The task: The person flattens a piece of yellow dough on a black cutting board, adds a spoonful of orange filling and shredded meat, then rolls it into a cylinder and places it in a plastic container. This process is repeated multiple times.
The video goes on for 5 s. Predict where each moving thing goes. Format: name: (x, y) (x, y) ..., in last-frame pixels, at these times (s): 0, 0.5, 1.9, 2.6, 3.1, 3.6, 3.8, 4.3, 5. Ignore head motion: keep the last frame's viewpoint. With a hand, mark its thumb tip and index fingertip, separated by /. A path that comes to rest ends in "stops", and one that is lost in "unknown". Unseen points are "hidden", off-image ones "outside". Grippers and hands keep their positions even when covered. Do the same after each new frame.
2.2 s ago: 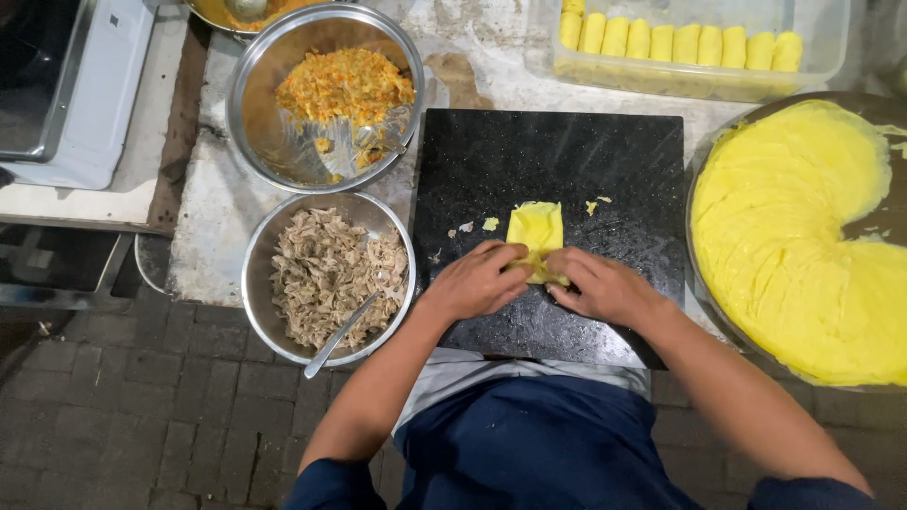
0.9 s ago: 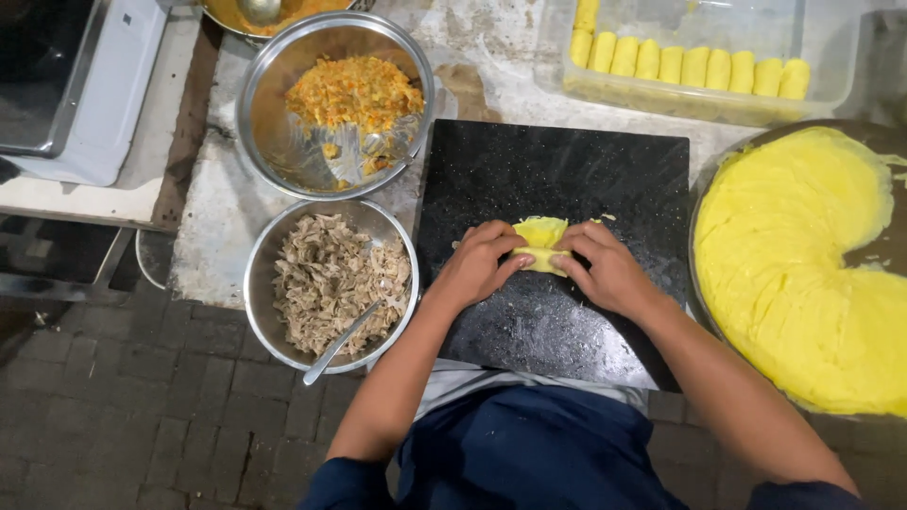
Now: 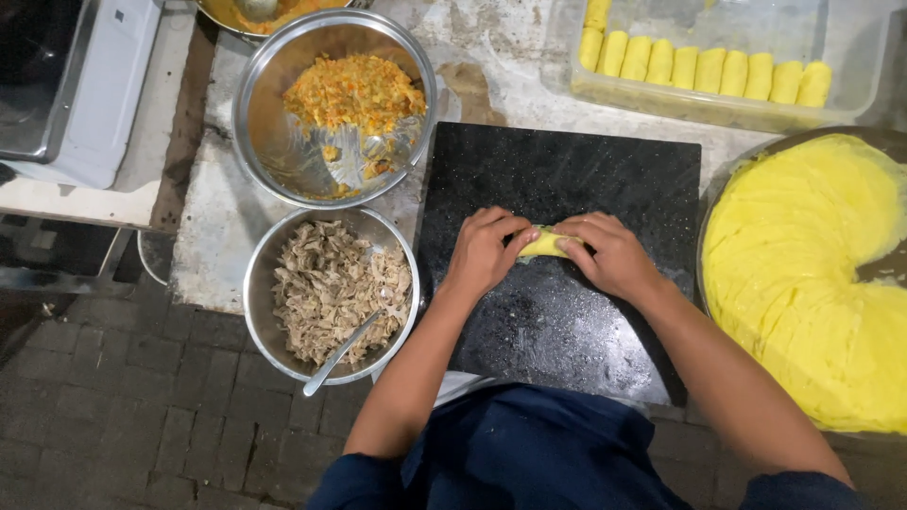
yellow filled dough roll: (546, 244) (541, 238) outside (618, 3) (625, 10) stops
thin round yellow dough sheet: hidden hidden hidden hidden hidden (850, 363) (850, 363) (857, 367) outside
left hand: (535, 235)/(532, 230) (545, 251)/(544, 228) (501, 336)/(490, 314) (501, 337)/(494, 314) (546, 311)/(534, 293) (812, 355)/(822, 351) (872, 355)/(859, 353) (885, 370)/(895, 351) outside
right hand: (560, 242)/(555, 234) (547, 263)/(544, 235) (632, 1)/outside (618, 26)/(614, 20) outside (887, 381)/(887, 368) (846, 377)/(863, 373) (888, 374)/(893, 374) outside

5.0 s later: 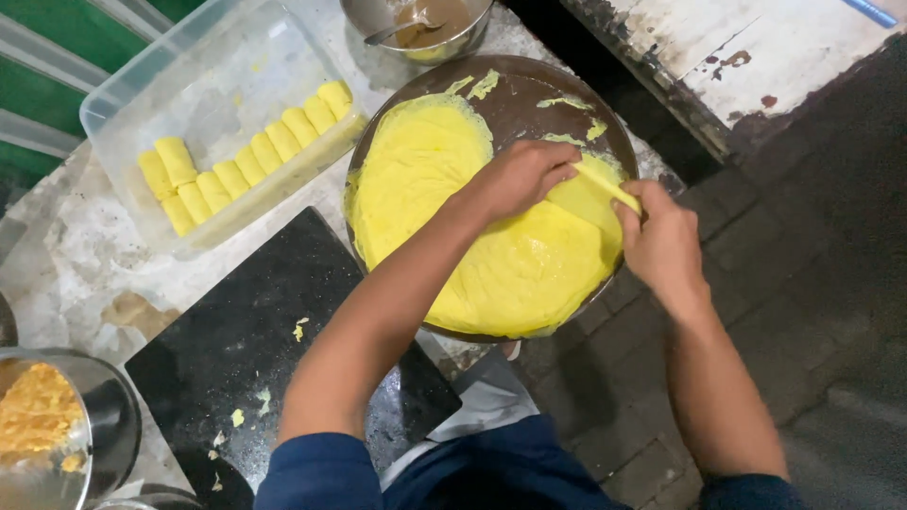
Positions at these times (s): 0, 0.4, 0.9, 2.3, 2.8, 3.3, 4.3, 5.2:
thin round yellow dough sheet: (584, 195) (609, 148) (570, 132) (287, 413) (289, 416) (270, 406) (239, 357) (301, 425)
left hand: (569, 172)/(576, 179) (585, 109)/(589, 104) (512, 115)/(515, 108) (357, 441)/(327, 437) (345, 476)/(309, 462) (294, 422)/(285, 408) (185, 425)/(191, 414) outside/(263, 508)
right hand: (619, 208)/(621, 192) (652, 134)/(650, 113) (620, 97)/(625, 75) (335, 387)/(318, 386) (322, 375)/(310, 383) (282, 401)/(266, 392) (275, 361)/(262, 360) (358, 502)/(348, 483)

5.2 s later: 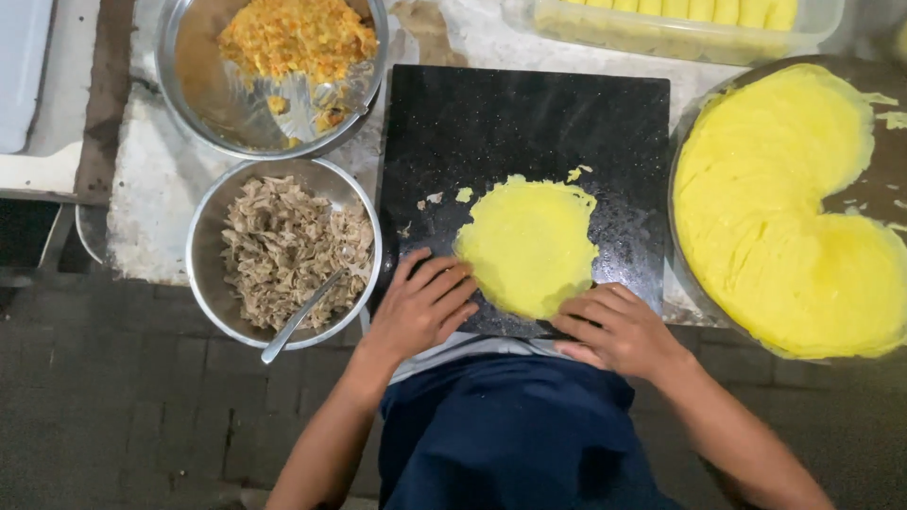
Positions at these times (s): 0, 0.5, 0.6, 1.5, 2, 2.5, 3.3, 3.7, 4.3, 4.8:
metal spoon: (353, 108) (353, 108) (353, 108) (326, 90) (333, 40) (341, 83) (348, 92) (529, 235) (574, 276) (356, 88)
spoonful of orange filling: hidden hidden hidden hidden hidden (305, 111) (297, 100) (487, 241) hidden hidden
left hand: (480, 304)/(478, 283) (470, 354)/(471, 324) (454, 351)/(452, 327) (400, 285)/(405, 276) (401, 278)/(399, 266) (401, 275)/(394, 264) (400, 281)/(407, 270) (444, 285)/(443, 268) (527, 307)/(540, 286) (514, 307)/(531, 284)
right hand: (555, 345)/(555, 323) (578, 309)/(577, 299) (521, 285)/(515, 268) (331, 97)/(352, 100) (358, 40)/(322, 33) (346, 78)/(345, 88) (361, 79)/(348, 91) (552, 253)/(522, 231) (587, 305)/(577, 299) (379, 99)/(359, 85)

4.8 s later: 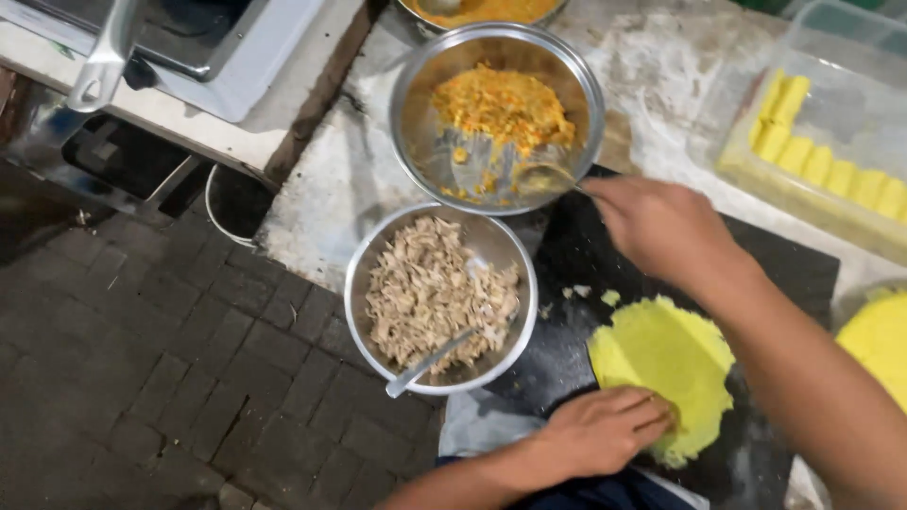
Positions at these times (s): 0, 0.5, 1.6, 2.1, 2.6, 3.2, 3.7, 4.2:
metal spoon: (578, 186) (520, 176) (731, 406) (715, 423) (730, 425) (731, 440) (757, 449) (761, 352)
left hand: (647, 435)/(673, 418) (646, 422)/(661, 406) (628, 413)/(641, 406) (669, 422)/(675, 416) (640, 419)/(650, 402) (704, 438)/(707, 432) (678, 429)/(684, 420) (674, 452)/(683, 425)
right hand: (601, 204)/(581, 184) (531, 164)/(520, 174) (765, 416)/(738, 401) (738, 434)/(727, 426) (766, 446)/(750, 428) (772, 460)/(766, 459) (797, 465)/(772, 450) (808, 363)/(783, 353)

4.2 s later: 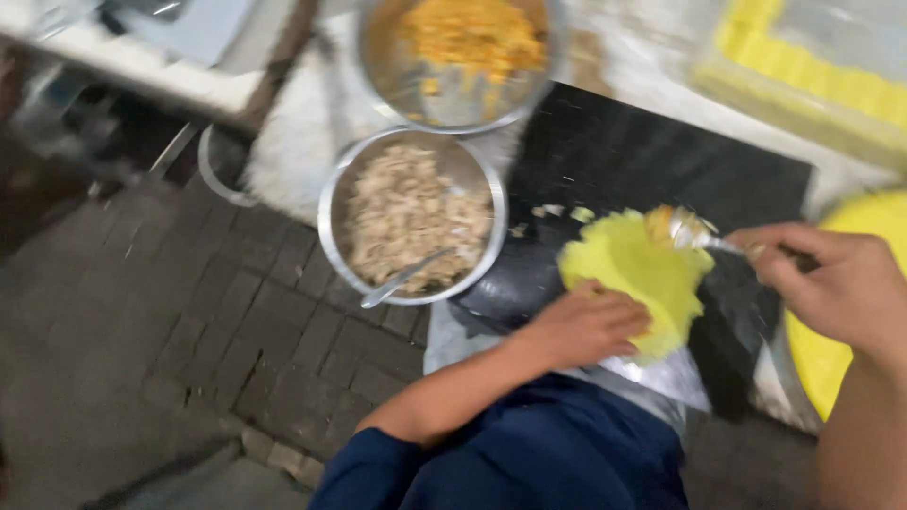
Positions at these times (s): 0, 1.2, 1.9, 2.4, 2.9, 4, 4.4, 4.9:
metal spoon: (720, 245) (504, 117) stops
pinch of shredded meat: hidden hidden hidden hidden (425, 193) (635, 311) stops
left hand: (639, 350)/(648, 326) (629, 327)/(640, 298) (619, 322)/(616, 303) (618, 324)/(609, 307) (618, 330)/(627, 313) (625, 324)/(632, 302) (629, 316)/(639, 301) (638, 326)/(639, 312)
right hand: (761, 249)/(739, 243) (432, 219)/(418, 201) (429, 213)/(423, 206) (422, 218)/(405, 190) (420, 205)/(411, 201) (647, 330)/(642, 301) (642, 328)/(644, 317) (634, 332)/(647, 316)

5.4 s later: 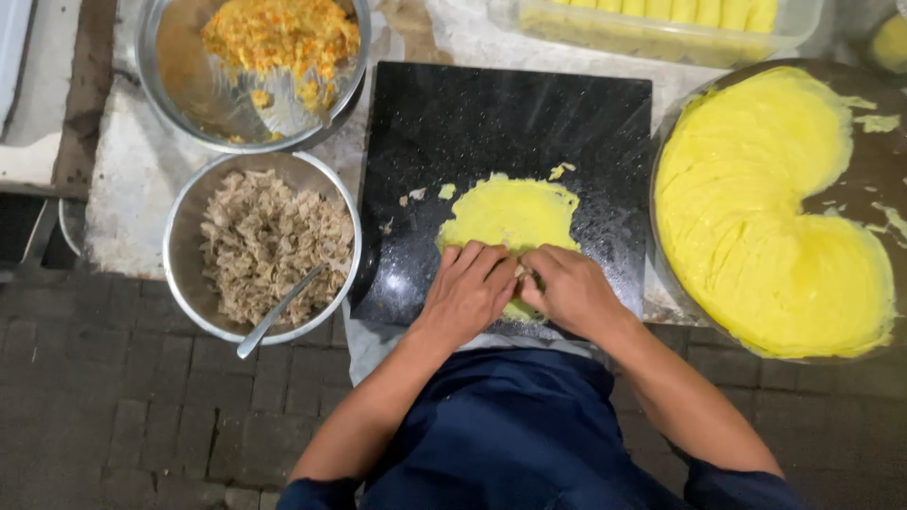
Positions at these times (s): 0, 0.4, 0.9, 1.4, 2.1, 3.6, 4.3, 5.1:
pinch of shredded meat: hidden hidden hidden hidden hidden (255, 227) (496, 238) (519, 249)
left hand: (518, 277)/(514, 268) (515, 269)/(520, 260) (514, 271)/(505, 275) (488, 283)/(508, 268) (482, 271)/(501, 255) (444, 294)/(438, 297) (485, 250)/(482, 230) (523, 254)/(516, 250)
right hand: (522, 278)/(530, 271) (529, 269)/(527, 257) (536, 274)/(528, 267) (557, 273)/(542, 255) (533, 258)/(517, 240) (260, 235)/(259, 226) (496, 225)/(493, 213) (525, 259)/(521, 239)

